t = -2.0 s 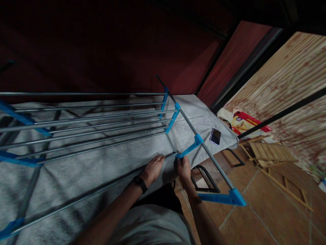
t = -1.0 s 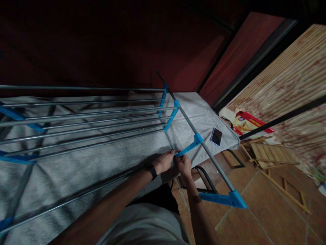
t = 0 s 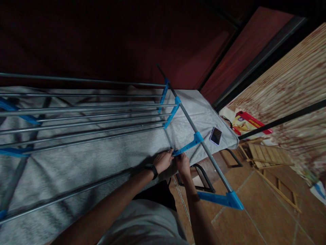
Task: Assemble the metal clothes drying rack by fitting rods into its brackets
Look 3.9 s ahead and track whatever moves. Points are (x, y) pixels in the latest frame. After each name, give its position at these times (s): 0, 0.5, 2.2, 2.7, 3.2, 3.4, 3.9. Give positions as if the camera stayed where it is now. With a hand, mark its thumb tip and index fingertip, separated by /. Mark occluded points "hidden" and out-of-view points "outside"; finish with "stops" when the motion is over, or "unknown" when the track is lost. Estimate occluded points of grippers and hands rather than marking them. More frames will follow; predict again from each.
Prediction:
metal rack frame with blue brackets: (110, 127) (109, 133) (109, 132) (104, 127) (105, 127) stops
gray metal rod: (104, 180) (107, 181) (113, 178) (115, 166) (116, 167) stops
left hand: (172, 158)/(174, 151) (163, 165)/(164, 156) outside (1, 203)/(5, 210) (4, 202)/(8, 211) (3, 207)/(9, 211) (6, 209)/(9, 213)

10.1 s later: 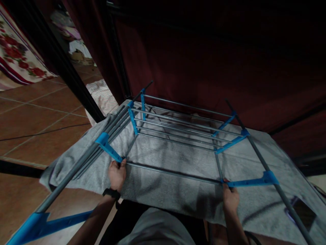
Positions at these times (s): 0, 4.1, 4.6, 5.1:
left hand: (125, 160)/(122, 165) (128, 174)/(119, 163) (91, 233)/(101, 227) (83, 175)/(85, 169)

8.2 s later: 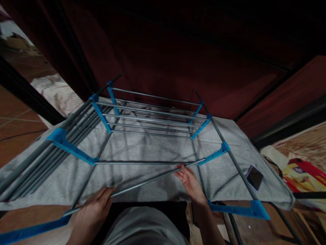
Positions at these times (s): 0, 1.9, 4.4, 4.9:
gray metal rod: (142, 184) (143, 170) hidden hidden
left hand: (110, 199)/(115, 195) (124, 172)/(129, 170) unknown
right hand: (182, 167)/(181, 168) (177, 169)/(177, 166) (218, 156)/(222, 148) (218, 156)/(222, 147)

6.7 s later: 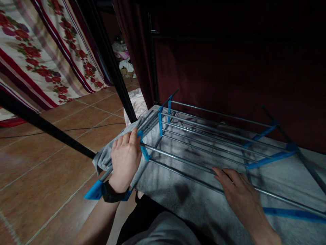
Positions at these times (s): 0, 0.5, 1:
left hand: (138, 140)/(137, 131) (132, 144)/(136, 132) (136, 140)/(136, 134)

